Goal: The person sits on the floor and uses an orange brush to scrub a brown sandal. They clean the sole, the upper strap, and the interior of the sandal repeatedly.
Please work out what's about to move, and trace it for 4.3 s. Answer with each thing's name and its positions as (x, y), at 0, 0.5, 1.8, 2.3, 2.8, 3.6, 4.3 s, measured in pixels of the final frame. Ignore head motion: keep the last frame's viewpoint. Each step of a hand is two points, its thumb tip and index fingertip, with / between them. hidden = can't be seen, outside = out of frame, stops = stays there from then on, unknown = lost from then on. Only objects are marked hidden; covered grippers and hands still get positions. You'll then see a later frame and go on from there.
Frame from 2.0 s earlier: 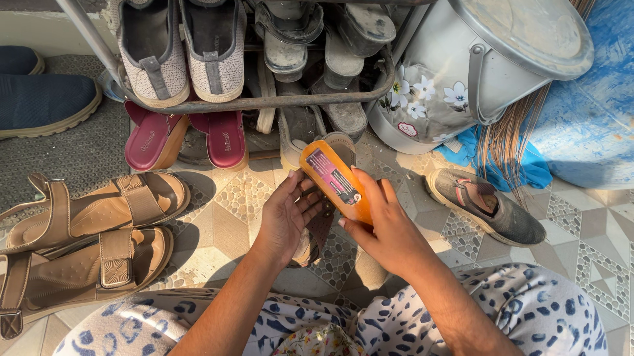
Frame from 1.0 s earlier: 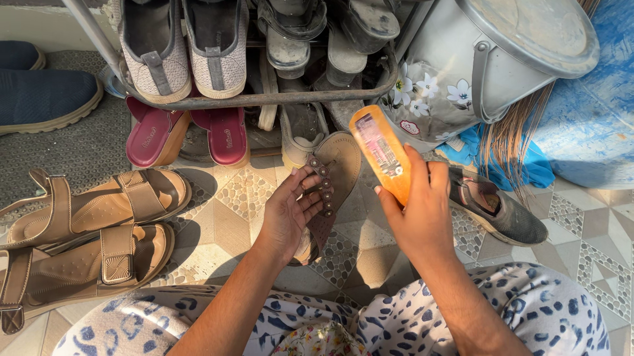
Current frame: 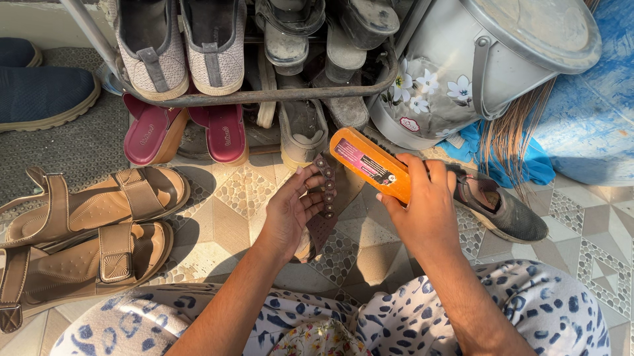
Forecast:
orange shoe brush: (371, 165) (402, 136) (339, 175) (372, 149) (388, 140) (351, 165) (381, 146)
brown beaded thong sandal: (324, 194) (328, 184) (325, 193) (326, 184) (327, 181) (333, 191) (330, 181)
left hand: (299, 167)/(323, 168) (292, 164)/(322, 160) (291, 164)/(319, 162) (294, 163)/(317, 155) (293, 163)/(317, 154) (304, 168)/(325, 162) (298, 165)/(321, 157)
right hand: (380, 200)/(400, 156) (390, 179)/(421, 146) (350, 207)/(372, 168) (374, 187)/(402, 157) (384, 179)/(414, 152) (357, 200)/(380, 168) (387, 181)/(401, 161)

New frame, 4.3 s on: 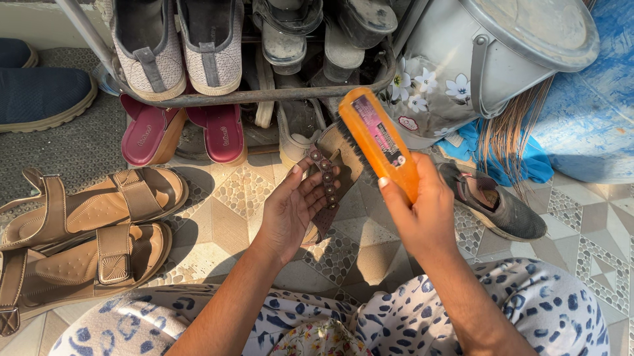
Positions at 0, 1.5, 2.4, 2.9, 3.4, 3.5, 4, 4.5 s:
orange shoe brush: (378, 144) (364, 175) (406, 138) (358, 166) (388, 136) (367, 148) (364, 151) (388, 136)
right hand: (385, 179)/(398, 159) (371, 208)/(396, 177) (410, 169)/(414, 160) (366, 198)/(393, 163) (385, 178)/(408, 153) (372, 188)/(397, 154) (371, 187)/(399, 154) (386, 176)/(413, 149)

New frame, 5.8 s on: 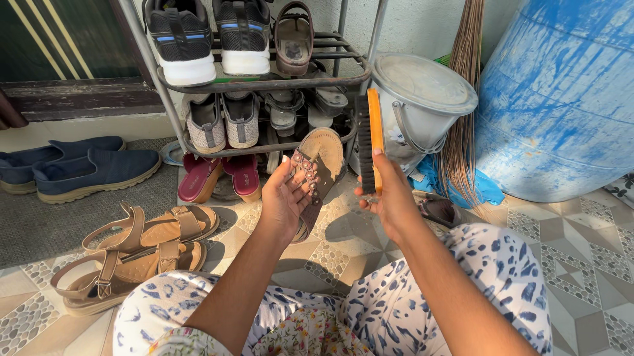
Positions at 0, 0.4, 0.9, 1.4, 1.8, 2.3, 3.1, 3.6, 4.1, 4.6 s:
orange shoe brush: (371, 140) (366, 130) (353, 130) (336, 136) (323, 159) (334, 151) (352, 140) (332, 167) (350, 145) (333, 167)
brown beaded thong sandal: (310, 180) (313, 176) (318, 166) (311, 174) (310, 184) (313, 194) (311, 190) (314, 197) (314, 193) (316, 198)
left hand: (285, 159)/(304, 160) (287, 153)/(305, 153) (298, 122)/(317, 123) (292, 145)/(311, 154) (295, 156)/(313, 162) (298, 174)/(308, 176) (293, 178)/(307, 177) (293, 181)/(311, 183) stops
right hand: (378, 152)/(368, 166) (378, 141)/(366, 154) (372, 133)/(357, 147) (350, 138)/(346, 150) (332, 181)/(347, 158) (344, 172)/(356, 149) (358, 167)/(373, 142) (342, 187)/(352, 159) (355, 169)/(371, 147) (343, 188)/(354, 161)

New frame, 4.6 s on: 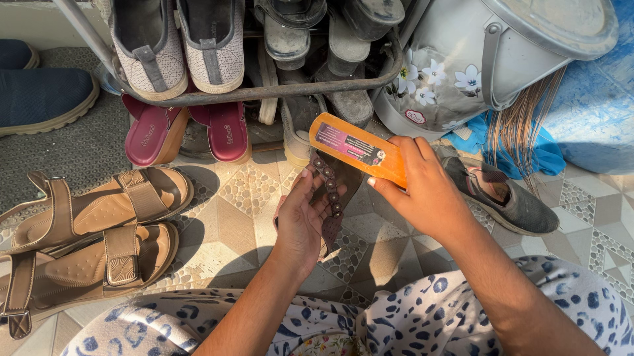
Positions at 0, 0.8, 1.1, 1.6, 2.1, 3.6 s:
orange shoe brush: (360, 149) (351, 153) (371, 131) (340, 159) (354, 151) (356, 151)
left hand: (304, 171)/(324, 167) (304, 172)/(322, 165) (303, 170)/(324, 166) (302, 169)/(325, 169) (308, 169)/(327, 161) (293, 165)/(315, 154)
right hand: (373, 182)/(392, 142) (368, 185)/(386, 144) (383, 167)/(409, 131) (356, 191)/(375, 150) (370, 183)/(391, 145) (371, 184)/(391, 145)

